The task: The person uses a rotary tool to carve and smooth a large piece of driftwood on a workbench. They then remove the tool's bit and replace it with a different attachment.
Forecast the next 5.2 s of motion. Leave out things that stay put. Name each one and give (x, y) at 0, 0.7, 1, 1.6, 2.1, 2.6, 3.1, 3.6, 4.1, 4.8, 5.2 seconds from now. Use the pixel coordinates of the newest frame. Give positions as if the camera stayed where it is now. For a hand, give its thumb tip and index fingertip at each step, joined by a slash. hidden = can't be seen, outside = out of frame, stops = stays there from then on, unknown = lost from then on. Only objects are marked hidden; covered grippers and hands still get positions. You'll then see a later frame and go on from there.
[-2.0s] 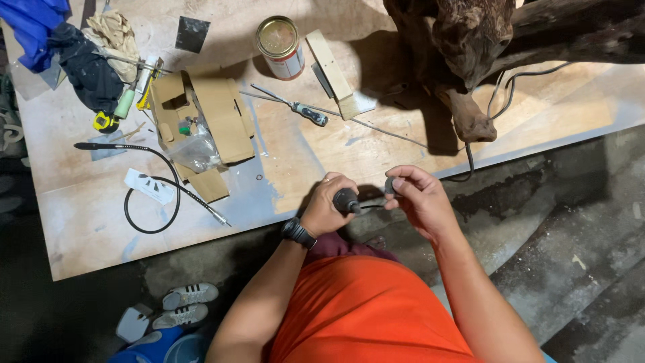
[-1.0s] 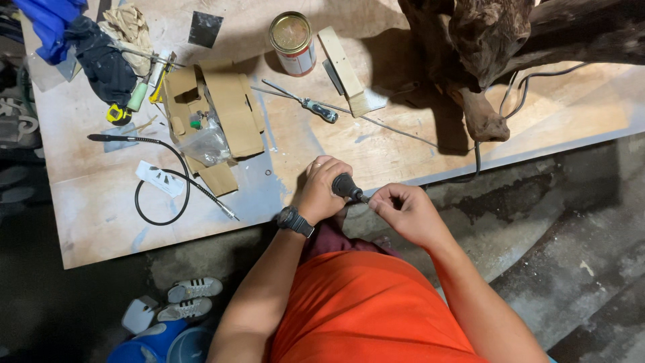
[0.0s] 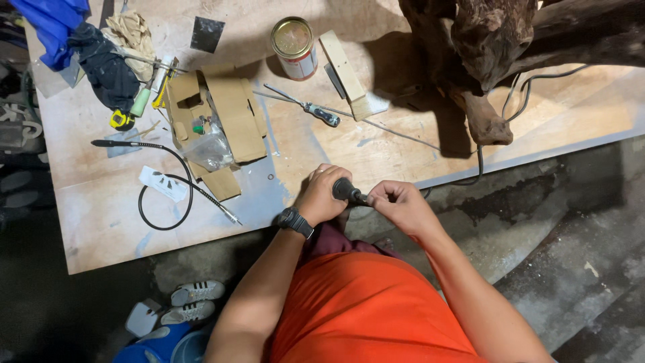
black corded rotary tool: (343, 189) (331, 189) (335, 189) (354, 181) (369, 173) (375, 163) (368, 163) (385, 170) (404, 184) (415, 214) (413, 212)
small grey cutting disc: hidden hidden hidden hidden hidden hidden hidden hidden (485, 254) (459, 235) (454, 229)
left hand: (344, 202)/(351, 183) (334, 200)/(336, 183) (335, 197)/(341, 183) (349, 190)/(357, 179) (360, 184)/(369, 173) (373, 180)/(368, 164) (370, 180)/(360, 166) (386, 189)/(374, 173) (404, 201)/(396, 186) (410, 229)/(417, 213) (410, 227)/(426, 213)
right hand: (372, 202)/(371, 205) (357, 197)/(357, 199) (364, 196)/(363, 200) (387, 188)/(387, 192) (409, 176)/(402, 178) (423, 171)/(418, 168) (424, 162)/(432, 155) (427, 196)/(432, 193) (488, 248)/(496, 244) (463, 243)/(469, 232) (463, 238)/(471, 225)

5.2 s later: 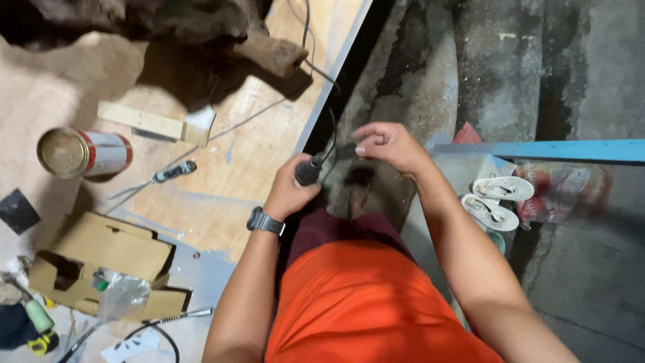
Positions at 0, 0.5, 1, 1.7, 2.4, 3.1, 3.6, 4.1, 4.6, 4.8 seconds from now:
black corded rotary tool: (306, 172) (255, 177) (188, 204) (209, 200) (207, 198) (113, 215) (173, 250) (156, 248) (153, 254) (158, 257)
small grey cutting disc: (348, 151) (292, 149) (245, 157) hidden hidden hidden hidden (171, 229) (160, 241) (178, 242)
left hand: (316, 186)/(316, 163) (276, 174)/(268, 165) (189, 186)/(196, 191) (229, 199)/(217, 195) (229, 192)/(212, 186) (129, 228)/(95, 204) (192, 253)/(179, 242) (177, 240)/(160, 242) (175, 243)/(161, 241) (183, 247)/(167, 247)
right hand: (359, 151)/(356, 134) (296, 150)/(291, 139) (245, 155)/(241, 150) (264, 107)/(266, 107) (246, 129)/(253, 129) (214, 160)/(207, 155) (191, 195)/(192, 196) (165, 217)/(165, 217) (156, 234)/(155, 234) (168, 225)/(169, 223)

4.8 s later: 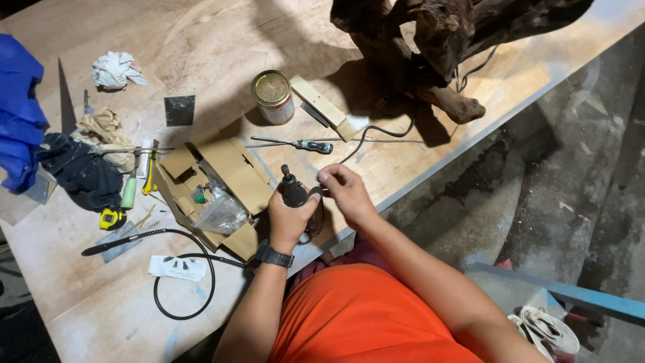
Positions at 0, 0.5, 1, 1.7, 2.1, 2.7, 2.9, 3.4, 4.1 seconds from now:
black corded rotary tool: (293, 194) (275, 199) (276, 203) (287, 227) (291, 224) (291, 222) stops
small grey cutting disc: (315, 192) (298, 195) (302, 196) (309, 190) (311, 209) (303, 221) stops
left hand: (317, 197)/(305, 191) (300, 200)/(291, 194) (300, 205)/(287, 195) (278, 218)/(306, 223) (281, 216)/(306, 221) (293, 220)/(306, 220) (292, 221)/(305, 217) (293, 225)/(303, 217) (294, 226)/(305, 217)
right hand: (322, 174)/(320, 173) (320, 189)/(317, 186) (308, 193)/(305, 194) (314, 185)/(316, 190) (315, 203)/(317, 208) (309, 216)/(312, 221) (308, 215)/(311, 220) stops

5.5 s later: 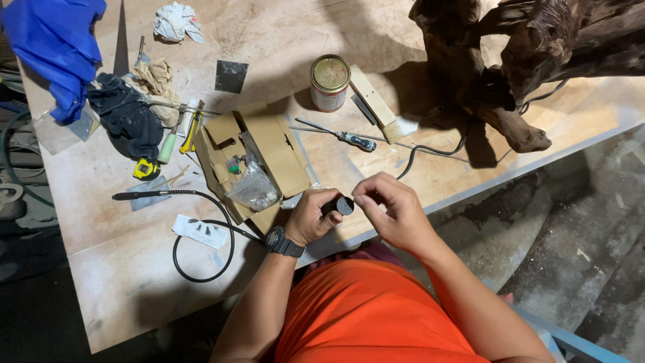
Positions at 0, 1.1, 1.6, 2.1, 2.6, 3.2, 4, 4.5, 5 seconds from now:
black corded rotary tool: (331, 207) (330, 207) (331, 210) (334, 214) (341, 215) (342, 214) (340, 213) (343, 212) (345, 212)
small grey cutting disc: (345, 206) (345, 205) (348, 209) (348, 209) (352, 210) (354, 208) (351, 207) (356, 204) (362, 203)
left hand: (343, 219)/(339, 212) (346, 211)/(337, 212) (344, 214)/(337, 218) (345, 204)/(339, 216) (343, 199)/(346, 215) (339, 193)/(343, 218) (336, 191)/(337, 217) (339, 188)/(339, 216) (345, 185)/(346, 216)
right hand: (358, 196)/(354, 196) (349, 205)/(347, 204) (353, 211)/(353, 213) (355, 208)/(355, 210) (359, 207)/(361, 208) (359, 207)/(361, 207) (357, 205)/(358, 209) (361, 203)/(364, 205) (368, 202)/(368, 204)

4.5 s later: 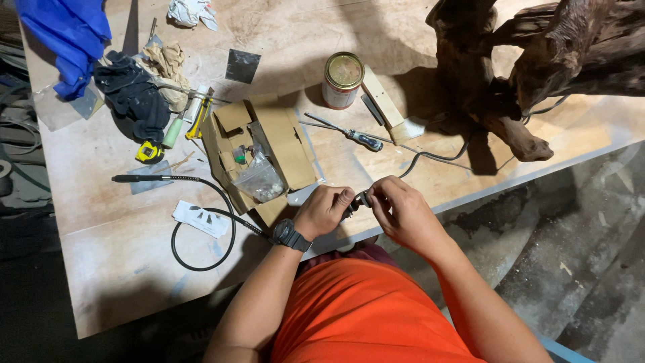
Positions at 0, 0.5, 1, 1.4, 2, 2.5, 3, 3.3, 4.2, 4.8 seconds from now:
black corded rotary tool: (350, 207) (353, 207) (357, 210) (359, 212) (360, 211) (357, 208) (352, 201) (353, 201) (336, 197) (321, 196)
small grey cutting disc: (366, 199) (372, 198) (375, 203) (377, 204) (378, 204) (375, 202) (368, 190) (370, 190) (346, 186) (328, 187)
left hand: (348, 183)/(345, 211) (355, 180)/(353, 212) (360, 184)/(355, 216) (365, 188)/(354, 219) (366, 189)/(354, 216) (365, 187)/(355, 211) (354, 178)/(350, 208) (358, 178)/(352, 204) (328, 181)/(332, 202) (309, 176)/(316, 205)
right hand: (371, 198)/(373, 200) (378, 197)/(378, 199) (380, 205)/(385, 203) (381, 206)/(388, 206) (383, 207)/(387, 203) (381, 205)/(383, 201) (380, 200)/(374, 198) (375, 199)/(372, 195) (352, 187)/(356, 183) (333, 185)/(341, 181)

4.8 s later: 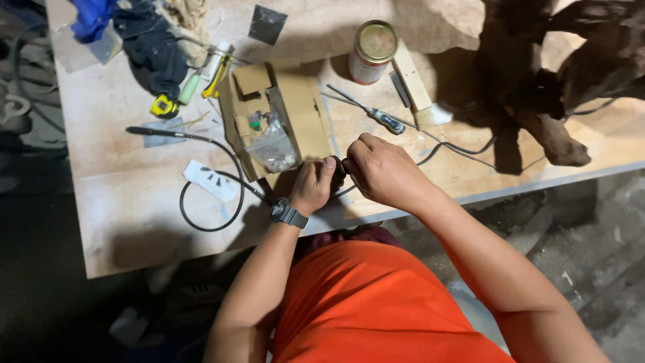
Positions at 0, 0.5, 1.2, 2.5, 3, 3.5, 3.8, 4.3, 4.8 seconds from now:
black corded rotary tool: (337, 174) (323, 189) (319, 186) (361, 203) (358, 194) (368, 198) (372, 203) (374, 200) (373, 196)
small grey cutting disc: (346, 166) (335, 169) (321, 173) (378, 195) (374, 184) (383, 192) (389, 199) (392, 198) (391, 190)
left hand: (326, 153)/(330, 183) (310, 169)/(318, 194) (301, 174)/(317, 191) (362, 183)/(359, 204) (355, 181)/(353, 192) (363, 180)/(359, 201) (370, 187)/(364, 203) (372, 188)/(370, 189) (371, 177)/(366, 197)
right hand: (351, 165)/(360, 162) (337, 174)/(343, 172) (332, 184)/(324, 177) (386, 196)/(387, 192) (378, 187)/(383, 188) (390, 193)/(388, 190) (393, 204)/(398, 198) (396, 205)/(398, 199) (398, 196)/(393, 189)

